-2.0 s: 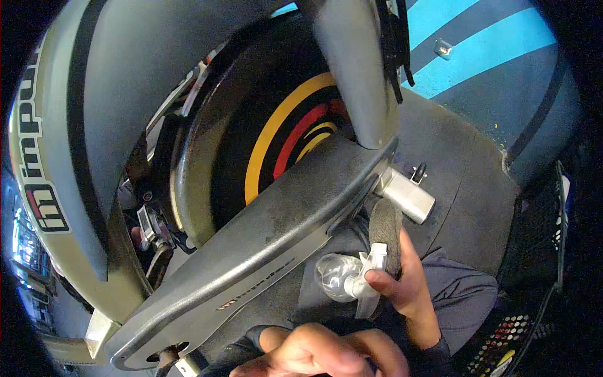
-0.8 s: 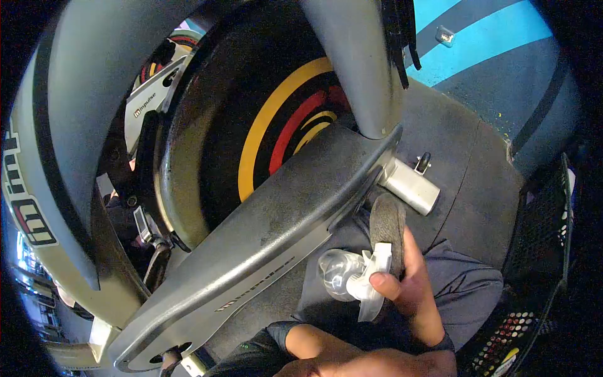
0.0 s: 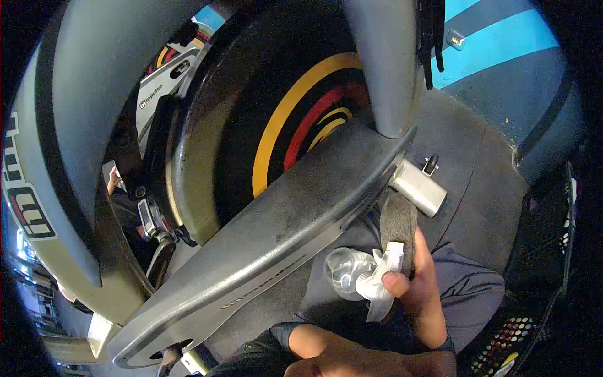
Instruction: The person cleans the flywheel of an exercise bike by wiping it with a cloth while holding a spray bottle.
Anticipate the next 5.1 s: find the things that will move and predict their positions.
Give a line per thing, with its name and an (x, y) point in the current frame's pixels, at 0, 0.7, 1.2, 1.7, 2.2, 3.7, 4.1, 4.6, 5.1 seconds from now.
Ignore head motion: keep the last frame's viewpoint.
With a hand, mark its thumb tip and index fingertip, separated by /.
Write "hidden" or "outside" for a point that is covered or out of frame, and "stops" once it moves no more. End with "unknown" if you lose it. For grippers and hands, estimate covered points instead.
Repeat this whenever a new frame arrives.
clear spray bottle with white trigger: (364, 277) (365, 284) (352, 284) (343, 283) (343, 284) (311, 291) (314, 289) (331, 283) (334, 285)
gray cloth: (399, 226) (392, 235) (429, 250) (431, 253) (426, 255) (425, 259) (426, 257) (322, 165) (272, 102)
left hand: outside/(411, 373) (369, 287)/(355, 245) (379, 288)/(360, 249) (357, 271)/(348, 249) (355, 271)/(348, 251) (341, 273)/(304, 247) (339, 269)/(301, 249) (347, 271)/(337, 252) (351, 270)/(337, 248)
right hand: (378, 277)/(391, 218) (368, 289)/(388, 224) (429, 250)/(437, 217) (430, 255)/(437, 225) (425, 257)/(431, 228) (423, 261)/(429, 233) (423, 260)/(428, 230) (330, 222)/(328, 167) (269, 162)/(273, 124)

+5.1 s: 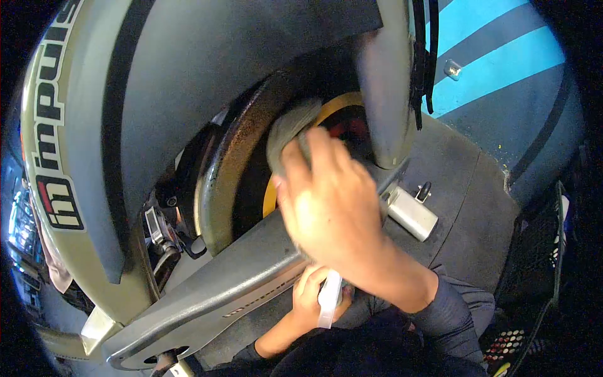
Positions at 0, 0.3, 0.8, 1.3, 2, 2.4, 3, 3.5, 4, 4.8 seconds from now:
clear spray bottle with white trigger: (331, 297) (332, 293) (331, 296) (330, 317) (335, 299) (336, 294) (332, 307) (333, 317) (338, 292) (337, 293)
gray cloth: (289, 135) (310, 126) (297, 127) (258, 183) (288, 166) (309, 148) (285, 172) (269, 181) (328, 146) (316, 144)
right hand: (283, 185)/(289, 154) (310, 151)/(316, 124) (290, 165)/(301, 136) (257, 236)/(263, 209) (288, 212)/(299, 192) (301, 184)/(312, 170) (281, 217)/(293, 202) (266, 226)/(277, 203) (330, 165)/(337, 163) (307, 184)/(319, 165)

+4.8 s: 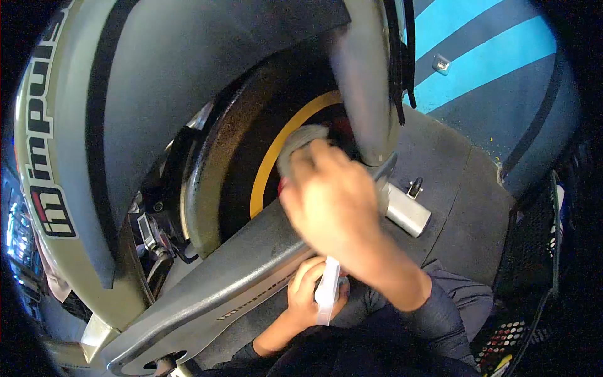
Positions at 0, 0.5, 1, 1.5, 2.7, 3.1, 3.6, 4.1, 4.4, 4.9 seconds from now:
clear spray bottle with white trigger: (328, 292) (329, 291) (323, 311) (329, 293) (323, 308) (328, 290) (323, 308) (328, 293) (324, 307) (330, 289)
gray cloth: (298, 144) (314, 132) (257, 172) (293, 149) (260, 169) (315, 131) (272, 158) (295, 145) (267, 166) (310, 135)
right hand: (290, 185)/(302, 165) (309, 158)/(320, 149) (262, 218)/(269, 194) (288, 190)/(299, 169) (266, 216)/(270, 194) (303, 152)/(321, 146) (266, 203)/(278, 186) (288, 186)/(299, 167) (273, 205)/(281, 186) (302, 166)/(315, 156)

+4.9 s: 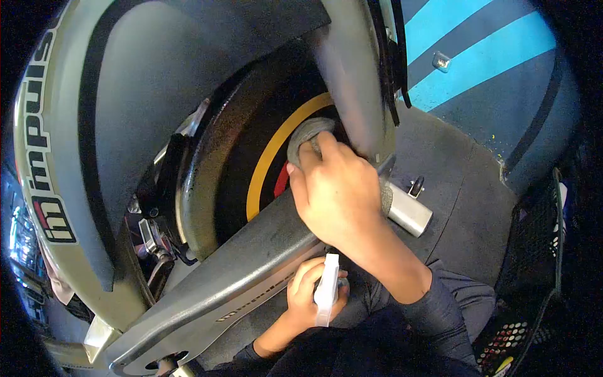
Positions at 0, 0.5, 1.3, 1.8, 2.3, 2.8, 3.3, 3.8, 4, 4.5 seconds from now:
clear spray bottle with white trigger: (328, 291) (325, 302) (326, 293) (323, 299) (323, 292) (324, 295) (326, 299) (326, 298) (327, 295) (321, 316)
gray cloth: (304, 138) (264, 169) (296, 145) (300, 143) (299, 147) (298, 146) (285, 149) (288, 147) (304, 133) (265, 165)
left hand: (341, 283)/(330, 262) (342, 292)/(329, 268) (344, 284)/(331, 264) (338, 293)/(329, 272) (335, 288)/(325, 264) (338, 291)/(328, 267) (341, 294)/(327, 268) (340, 295)/(327, 267) (336, 296)/(328, 268) (335, 298)/(325, 274)
right hand: (296, 169)/(310, 159) (270, 216)/(272, 189) (288, 173)/(302, 166) (286, 168)/(306, 163) (285, 171)/(305, 162) (282, 178)/(303, 158) (284, 190)/(294, 149) (282, 181)/(300, 146) (293, 153)/(318, 122) (259, 206)/(279, 166)

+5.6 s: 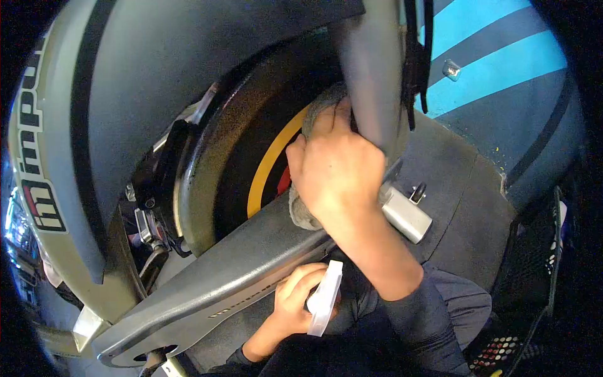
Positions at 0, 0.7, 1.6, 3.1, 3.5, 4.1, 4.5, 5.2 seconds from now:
clear spray bottle with white trigger: (324, 299) (322, 303) (325, 299) (324, 299) (325, 298) (326, 297) (319, 325) (315, 330)
gray cloth: (316, 123) (300, 136) (320, 122) (303, 130) (307, 133) (319, 122) (267, 150) (249, 149)
right hand: (303, 137)/(331, 117) (289, 167)/(316, 149) (303, 152)/(326, 142) (290, 165)/(317, 142) (296, 173)/(319, 149) (308, 149)/(332, 133) (267, 198)/(280, 152) (254, 198)/(262, 151)

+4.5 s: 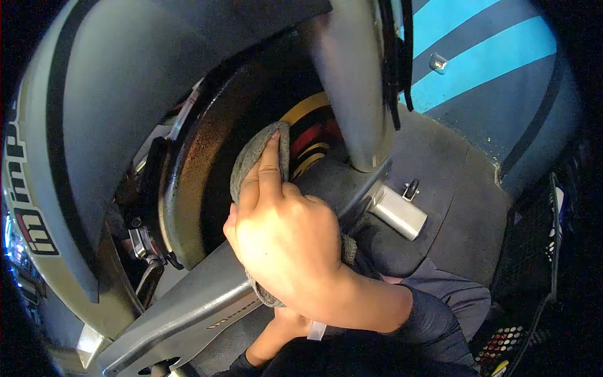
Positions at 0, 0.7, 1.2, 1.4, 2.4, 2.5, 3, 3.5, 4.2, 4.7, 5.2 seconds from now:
clear spray bottle with white trigger: (317, 330) (314, 335) (319, 309) (318, 310) (316, 317) (321, 304) (313, 334) (321, 302) stops
gray cloth: (250, 160) (231, 161) (255, 142) (224, 173) (254, 144) (274, 189) (242, 168) (283, 209) (290, 213) (280, 240) (369, 249)
right hand: (252, 208)/(263, 161) (239, 209)/(244, 161) (253, 175)/(274, 122) (233, 227)/(237, 177) (260, 184)/(273, 140) (282, 145)/(299, 106) (243, 226)/(252, 173) (282, 161)/(306, 140) (287, 159)/(309, 162) (269, 180)/(293, 191) (368, 265)/(349, 225)

